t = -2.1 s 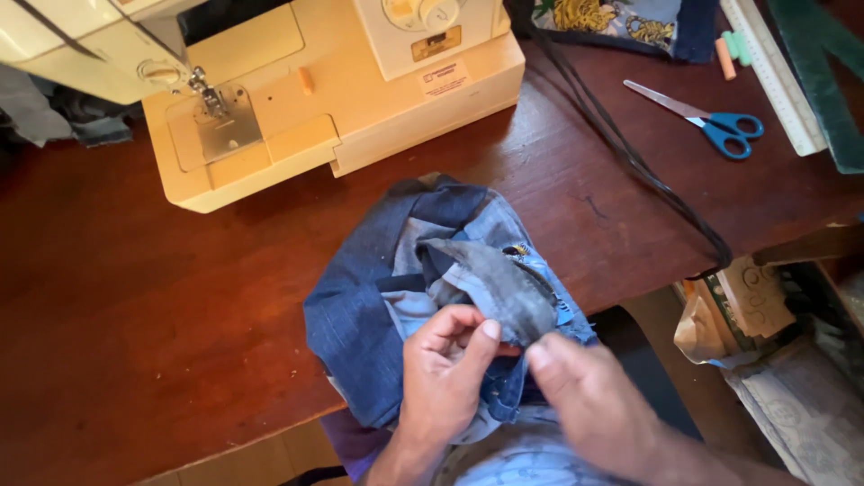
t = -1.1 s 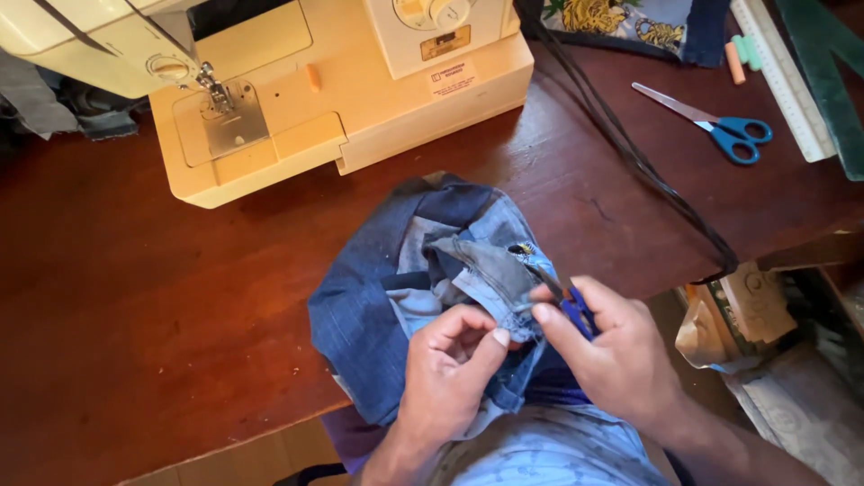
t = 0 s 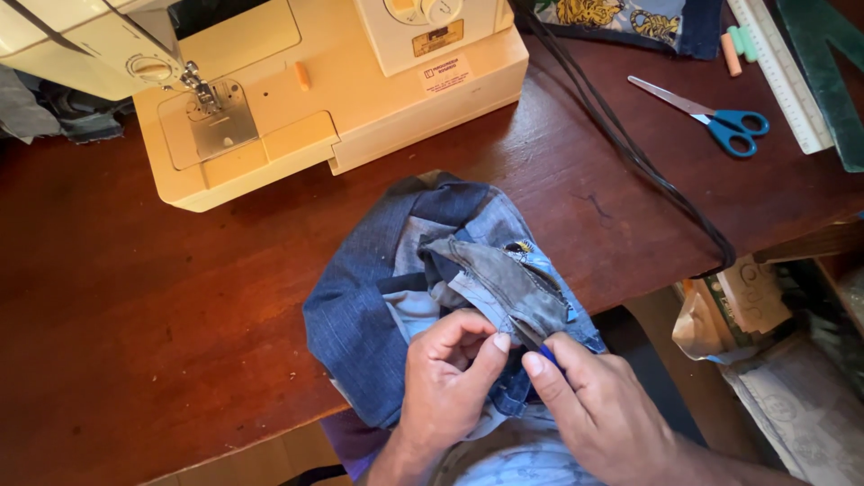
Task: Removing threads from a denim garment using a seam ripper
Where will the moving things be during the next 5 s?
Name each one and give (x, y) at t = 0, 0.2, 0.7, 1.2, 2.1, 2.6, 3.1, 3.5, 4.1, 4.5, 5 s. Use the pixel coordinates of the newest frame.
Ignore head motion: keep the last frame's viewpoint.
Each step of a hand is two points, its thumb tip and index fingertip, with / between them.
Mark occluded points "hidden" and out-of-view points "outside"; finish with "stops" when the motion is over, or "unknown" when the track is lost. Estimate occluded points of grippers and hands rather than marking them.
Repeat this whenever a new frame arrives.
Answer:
purple-blue thread snips: (539, 347) (538, 346) (535, 349) (554, 340) (580, 328) (558, 356) (558, 352) (558, 358) (555, 307) (561, 285) (577, 353)
left hand: (505, 336)/(501, 345) (506, 337)/(503, 345) (501, 336)/(497, 338) (514, 333)/(514, 347) (515, 328)/(514, 337) (516, 330)/(512, 338) (508, 329)/(511, 340) (509, 326)/(511, 343) (511, 311)/(506, 335) (511, 316)/(504, 327) (510, 312)/(504, 325)
right hand: (531, 363)/(555, 386) (531, 364)/(556, 383) (538, 366)/(562, 401) (532, 344)/(526, 318) (572, 358)/(573, 309) (544, 365)/(553, 359) (544, 363)/(552, 357) (545, 370)/(551, 363) (533, 316)/(533, 303) (538, 297)/(539, 306) (558, 373)/(560, 326)

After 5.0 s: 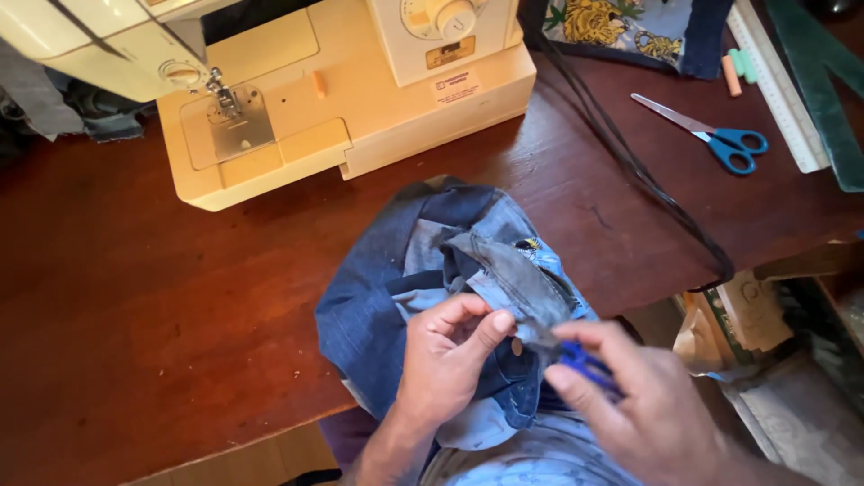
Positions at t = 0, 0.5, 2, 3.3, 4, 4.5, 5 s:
purple-blue thread snips: (575, 359) (566, 356) (557, 346) (618, 328) (587, 359) (549, 326) (543, 326)
right hand: (556, 378)/(559, 333) (560, 366)/(566, 343) (552, 358)/(556, 357) (551, 315)/(609, 333) (565, 365)/(570, 368) (555, 341)/(548, 366) (548, 336)/(547, 362)

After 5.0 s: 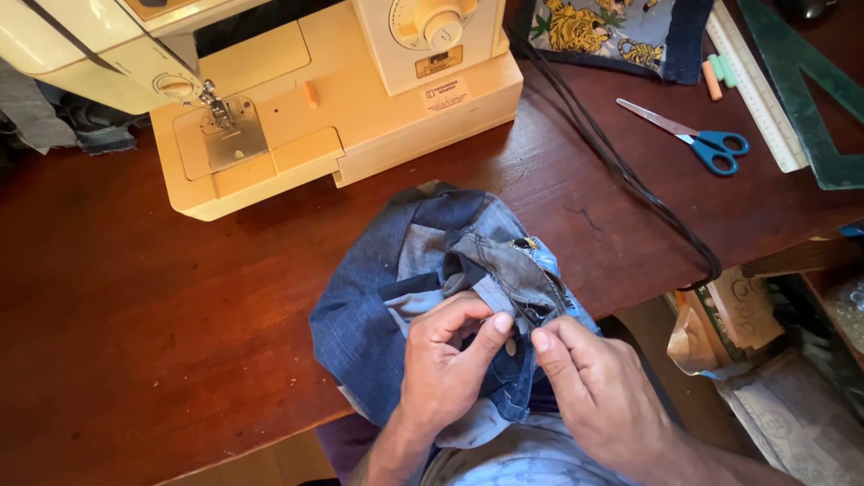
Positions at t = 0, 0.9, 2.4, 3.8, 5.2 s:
purple-blue thread snips: (537, 328) (562, 305) (550, 334) (568, 302) (555, 344)
right hand: (542, 338)/(542, 364) (544, 311)/(545, 296) (541, 343)/(538, 351) (555, 304)/(559, 290) (538, 349)/(551, 352)

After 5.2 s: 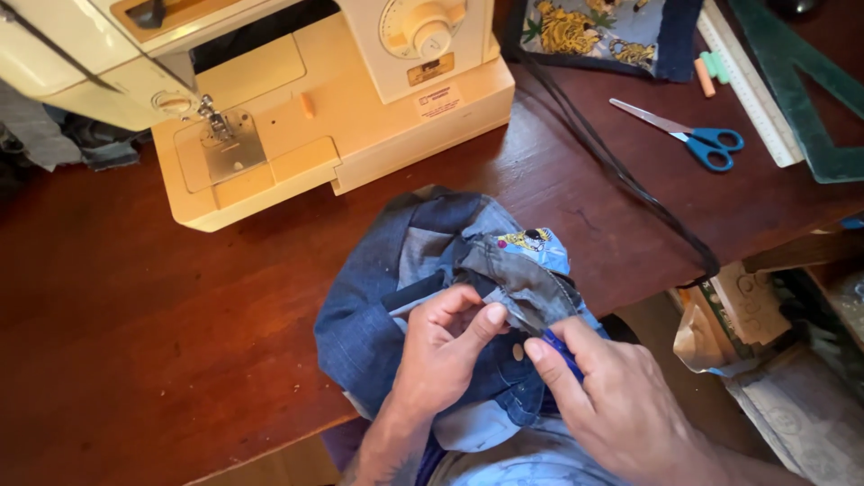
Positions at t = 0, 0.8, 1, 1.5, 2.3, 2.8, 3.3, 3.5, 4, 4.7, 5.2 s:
patchwork denim garment: (445, 298) (442, 299) (442, 300) (443, 300) (440, 312) (440, 332) (440, 306) (438, 306) (448, 305) (437, 303) (436, 304)
purple-blue thread snips: (553, 344) (546, 330) (546, 331) (535, 323) (546, 312) (577, 273) (552, 253) (548, 290) (606, 237) (562, 287) (567, 284)
left hand: (504, 310)/(500, 322) (500, 311)/(499, 319) (501, 312)/(497, 322) (501, 311)/(497, 323) (502, 298)/(502, 320) (508, 330)/(500, 356) (494, 286)/(497, 295) (494, 286)/(498, 300) (472, 292)/(482, 287) (500, 289)/(493, 300) (520, 313)/(504, 317)
right hand: (536, 350)/(550, 352) (530, 333)/(533, 339) (527, 334)/(531, 337) (538, 337)/(538, 344) (532, 305)/(525, 299) (545, 275)/(539, 287) (520, 257)/(538, 232) (524, 300)/(535, 299) (585, 242)/(595, 237) (538, 299)/(544, 305) (541, 294)/(539, 302)

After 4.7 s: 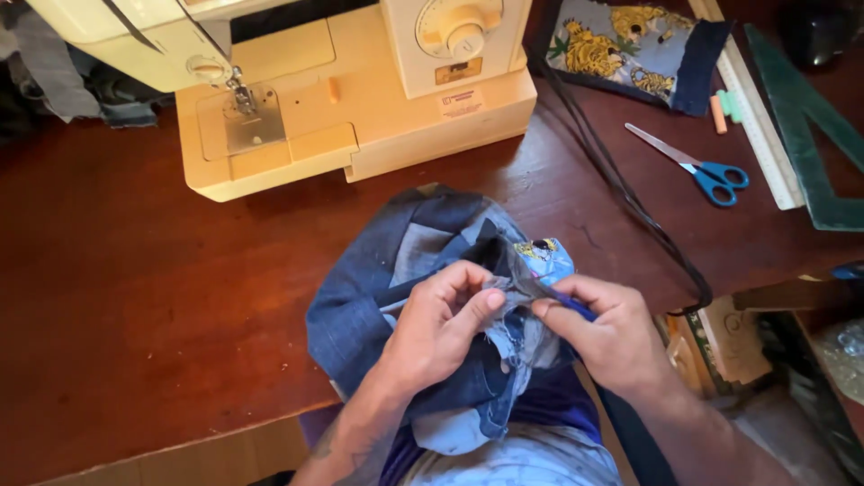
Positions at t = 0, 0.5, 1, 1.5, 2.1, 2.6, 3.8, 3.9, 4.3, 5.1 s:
purple-blue thread snips: (560, 300) (566, 297) (567, 307) (569, 302) (588, 313) (534, 350) (526, 340) (526, 337) (526, 336) (603, 328)
left hand: (502, 293)/(493, 303) (518, 318)/(502, 320) (507, 304)/(499, 321) (520, 328)/(502, 328) (507, 317)/(482, 307) (509, 321)/(501, 312) (501, 316)/(497, 309) (501, 316)/(496, 308) (502, 317)/(500, 310) (515, 318)/(494, 338)
right hand: (535, 308)/(541, 315) (540, 303)/(536, 311) (542, 309)/(536, 310) (546, 308)/(545, 312) (562, 316)/(570, 306) (528, 363)/(535, 384) (526, 354)/(536, 380) (527, 352)/(536, 382) (526, 352)/(535, 378) (547, 314)/(596, 335)

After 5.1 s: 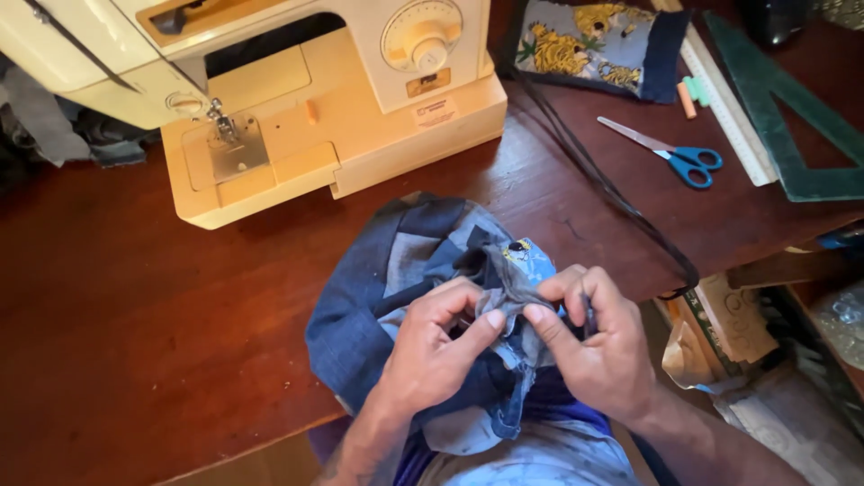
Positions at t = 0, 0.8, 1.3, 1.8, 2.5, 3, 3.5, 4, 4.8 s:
purple-blue thread snips: (587, 316) (544, 330) (522, 337) (525, 331) (532, 344) (528, 339) (529, 341) (555, 300) (586, 316)
left hand: (501, 313)/(484, 335) (502, 313)/(491, 334) (501, 315)/(495, 328) (499, 315)/(499, 323) (496, 315)/(492, 330) (495, 316)/(489, 332) (497, 317)/(491, 332) (504, 325)/(493, 333) (494, 304)/(495, 312)
right hand: (534, 307)/(582, 323) (551, 365)/(548, 380) (527, 353)/(539, 382) (528, 345)/(543, 372) (525, 354)/(539, 373) (527, 351)/(540, 380) (525, 351)/(536, 370) (525, 306)/(530, 299) (566, 321)/(575, 322)

